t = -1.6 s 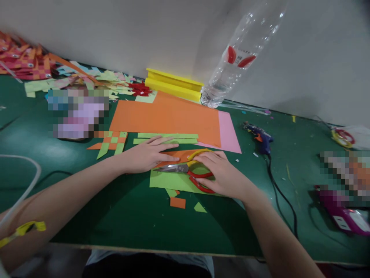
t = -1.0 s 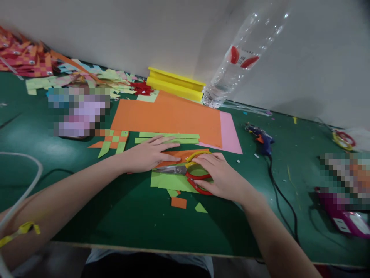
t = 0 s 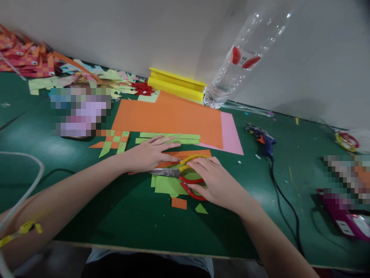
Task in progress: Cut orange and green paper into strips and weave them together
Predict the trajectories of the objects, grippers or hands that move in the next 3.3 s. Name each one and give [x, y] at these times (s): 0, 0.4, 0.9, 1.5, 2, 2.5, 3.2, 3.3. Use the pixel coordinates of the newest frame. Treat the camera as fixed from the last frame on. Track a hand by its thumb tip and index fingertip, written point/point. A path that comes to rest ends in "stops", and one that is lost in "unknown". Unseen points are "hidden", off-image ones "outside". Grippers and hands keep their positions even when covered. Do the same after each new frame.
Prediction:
scissors with red and yellow handles: [180, 173] [180, 172] [180, 172] [177, 174] [171, 176] [166, 177] [214, 144] [222, 137]
narrow orange paper strip: [162, 166] [162, 165] [162, 165] [162, 166] [161, 168] [161, 167] [168, 162] [168, 162]
light green paper sheet: [176, 187] [176, 187] [176, 187] [175, 188] [170, 190] [168, 193] [188, 193] [188, 193]
left hand: [167, 165]/[178, 162] [166, 165]/[179, 162] [167, 167]/[178, 162] [164, 162]/[176, 162] [162, 160]/[177, 161] [162, 160]/[175, 162] [168, 158]/[177, 154] [168, 158]/[175, 156]
right hand: [189, 184]/[185, 167] [189, 184]/[184, 167] [190, 184]/[184, 167] [186, 185]/[181, 168] [180, 186]/[177, 170] [175, 189]/[172, 171] [219, 156]/[221, 144] [224, 149]/[229, 138]

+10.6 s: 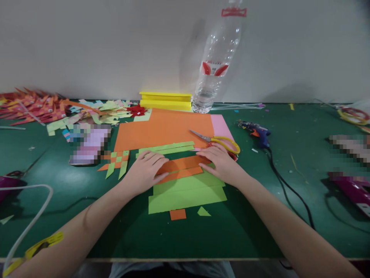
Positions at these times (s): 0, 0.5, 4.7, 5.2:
wide orange paper strip: [182, 163] [183, 159] [173, 160] [181, 159]

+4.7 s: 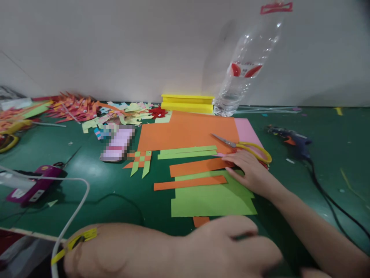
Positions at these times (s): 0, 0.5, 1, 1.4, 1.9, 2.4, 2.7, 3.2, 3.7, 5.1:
wide orange paper strip: [199, 166] [206, 166] [207, 161] [206, 162] [202, 148] [202, 157] [192, 143] [187, 144] [184, 147] [168, 138]
right hand: [227, 168]/[221, 161] [225, 170]/[220, 158] [225, 171]/[221, 160] [233, 163]/[227, 161] [219, 153]/[220, 162] [207, 145]/[207, 152] [205, 148]/[206, 155] [209, 144]/[206, 150] [206, 147]/[203, 151] [203, 150]/[203, 152]

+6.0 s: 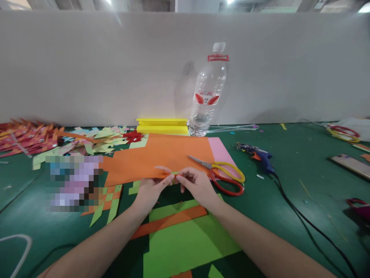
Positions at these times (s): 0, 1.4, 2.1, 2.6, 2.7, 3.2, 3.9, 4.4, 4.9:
wide orange paper strip: [138, 168] [169, 166] [193, 171] [198, 170] [198, 169] stops
left hand: [173, 174]/[169, 174] [154, 162]/[145, 161] [172, 191]/[167, 179] [171, 187]/[171, 187] [171, 188]/[172, 188] [171, 188]/[173, 189] [173, 192]/[173, 190] [174, 191]/[173, 190] [171, 189]/[173, 189]
right hand: [176, 177]/[178, 179] [199, 163]/[200, 167] [177, 177]/[180, 183] [172, 186]/[173, 185] [172, 185]/[174, 186] stops

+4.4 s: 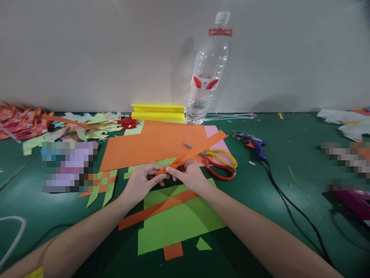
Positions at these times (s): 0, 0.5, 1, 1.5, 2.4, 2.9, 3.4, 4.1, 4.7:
right hand: [167, 169]/[170, 174] [167, 170]/[170, 173] [167, 170]/[171, 172] [167, 170]/[170, 174] [166, 172]/[171, 175] [166, 172]/[170, 175] [166, 172]/[172, 176] [167, 167]/[172, 174] [171, 162]/[176, 172]

